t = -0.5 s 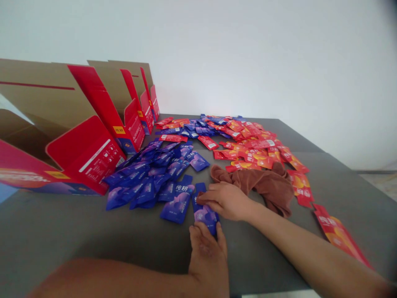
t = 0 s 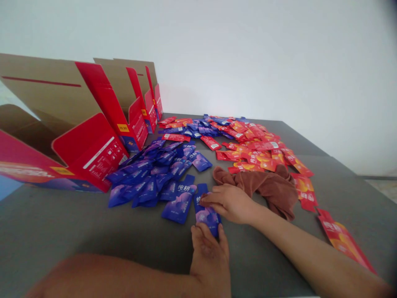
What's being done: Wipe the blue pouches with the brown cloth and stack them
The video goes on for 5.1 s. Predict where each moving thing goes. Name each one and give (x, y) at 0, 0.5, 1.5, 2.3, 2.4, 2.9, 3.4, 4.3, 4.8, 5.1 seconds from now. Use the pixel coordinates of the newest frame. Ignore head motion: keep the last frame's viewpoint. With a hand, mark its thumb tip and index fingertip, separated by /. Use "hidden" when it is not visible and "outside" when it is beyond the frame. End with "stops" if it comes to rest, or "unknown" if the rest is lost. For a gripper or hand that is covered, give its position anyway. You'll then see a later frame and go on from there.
brown cloth: (264, 185) (264, 186) (268, 184) (268, 184) (268, 184) (269, 183) (275, 181) (252, 194) (258, 170) (262, 179)
blue pouch: (207, 212) (206, 210) (205, 208) (204, 203) (201, 201) (191, 191) (191, 188) stops
blue pouch: hidden hidden hidden hidden hidden hidden hidden (207, 128) (219, 178) (215, 194)
blue pouch: (180, 201) (180, 201) (180, 201) (180, 201) (180, 201) (169, 201) (166, 201) (169, 202) stops
left hand: (215, 245)/(217, 230) (214, 246)/(215, 229) (210, 241)/(215, 226) (218, 246)/(223, 218) (217, 242)/(218, 210) (203, 226)/(203, 194) (202, 218)/(201, 189) (202, 217)/(202, 188) (202, 204)/(201, 188) (203, 203)/(198, 192)
right hand: (210, 207)/(202, 205) (210, 209)/(202, 207) (214, 205)/(206, 200) (219, 199)/(211, 193) (219, 199)/(211, 193) (220, 199)/(212, 195) (235, 177)/(224, 176) (207, 136)/(209, 132) (229, 190)/(230, 190) (227, 201)/(224, 197)

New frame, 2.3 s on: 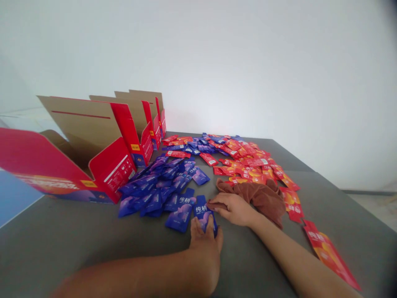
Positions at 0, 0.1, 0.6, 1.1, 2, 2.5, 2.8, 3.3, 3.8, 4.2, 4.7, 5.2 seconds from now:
brown cloth: (257, 197) (257, 196) (258, 196) (264, 194) (246, 207) (250, 184) (253, 192) (251, 192) (251, 193) (251, 194) (250, 192) (250, 191)
blue pouch: (203, 215) (200, 214) (192, 204) (191, 202) (192, 202) (191, 200) (190, 201) (189, 200) (191, 202) (193, 205) (192, 209) (192, 210)
blue pouch: hidden hidden hidden hidden (206, 147) (216, 192) (213, 205) (213, 212) stops
blue pouch: (181, 213) (181, 213) (172, 213) (169, 213) (173, 214) stops
left hand: (216, 257)/(221, 230) (215, 252)/(215, 222) (202, 238)/(202, 207) (201, 230)/(200, 202) (201, 229)/(201, 202) (201, 217)/(200, 201) (202, 215)/(198, 205) (196, 215)/(198, 199) (198, 227)/(200, 204) (209, 253)/(211, 211) (206, 250)/(212, 221) (207, 259)/(213, 223)
right hand: (216, 210)/(209, 205) (217, 210)/(209, 205) (217, 211)/(210, 207) (230, 191)/(220, 190) (206, 154)/(207, 150) (224, 202)/(226, 202) (223, 212)/(220, 209) (214, 209)/(209, 205) (211, 204)/(207, 200) (209, 202)/(210, 199) (215, 216)/(206, 215) (215, 212)/(207, 210)

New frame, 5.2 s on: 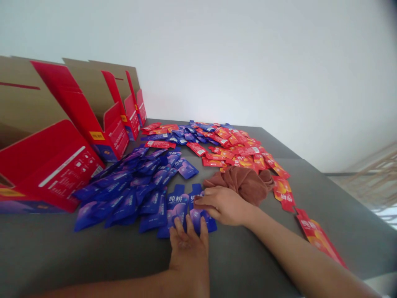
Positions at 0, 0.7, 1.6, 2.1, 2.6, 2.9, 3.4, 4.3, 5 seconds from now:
left hand: (195, 264)/(202, 221) (192, 264)/(202, 223) (191, 264)/(201, 220) (193, 255)/(201, 220) (192, 252)/(201, 220) (193, 253)/(200, 221) (191, 254)/(200, 221) (189, 260)/(199, 221) (189, 259)/(199, 221)
right hand: (204, 211)/(194, 209) (201, 219)/(194, 219) (203, 200)/(197, 195) (205, 196)/(198, 192) (203, 200)/(196, 196) (201, 217)/(194, 214) (204, 207)/(196, 205) (205, 207)/(197, 206) (207, 199)/(199, 197)

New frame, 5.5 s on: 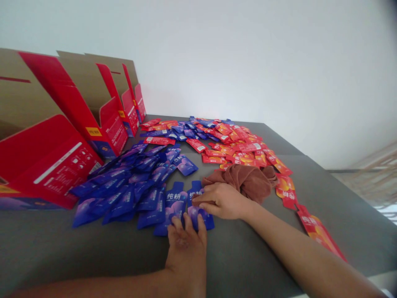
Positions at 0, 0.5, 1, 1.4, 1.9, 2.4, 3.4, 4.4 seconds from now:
right hand: (202, 207)/(194, 206) (200, 218)/(192, 216) (202, 212)/(194, 209) (205, 195)/(199, 193) (205, 196)/(198, 194) (203, 206)/(194, 206) (201, 209)/(194, 208) (206, 195)/(198, 190)

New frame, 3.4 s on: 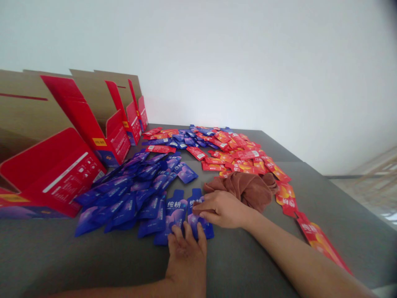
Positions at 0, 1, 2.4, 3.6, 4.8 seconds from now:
right hand: (202, 217)/(194, 216) (206, 202)/(198, 198) (203, 224)/(193, 223) stops

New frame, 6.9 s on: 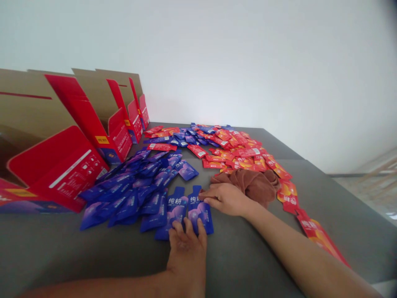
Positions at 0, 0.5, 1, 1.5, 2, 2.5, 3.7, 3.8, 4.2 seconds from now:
left hand: (188, 254)/(198, 222) (188, 256)/(198, 221) (187, 258)/(198, 222) (188, 262)/(198, 224) (189, 255)/(198, 224) stops
right hand: (206, 201)/(198, 199) (206, 201)/(199, 198) (205, 204)/(197, 202) (203, 217)/(193, 217) (202, 222)/(192, 221) (206, 207)/(198, 206) (209, 200)/(201, 197) (206, 207)/(198, 206) (207, 203)/(198, 202)

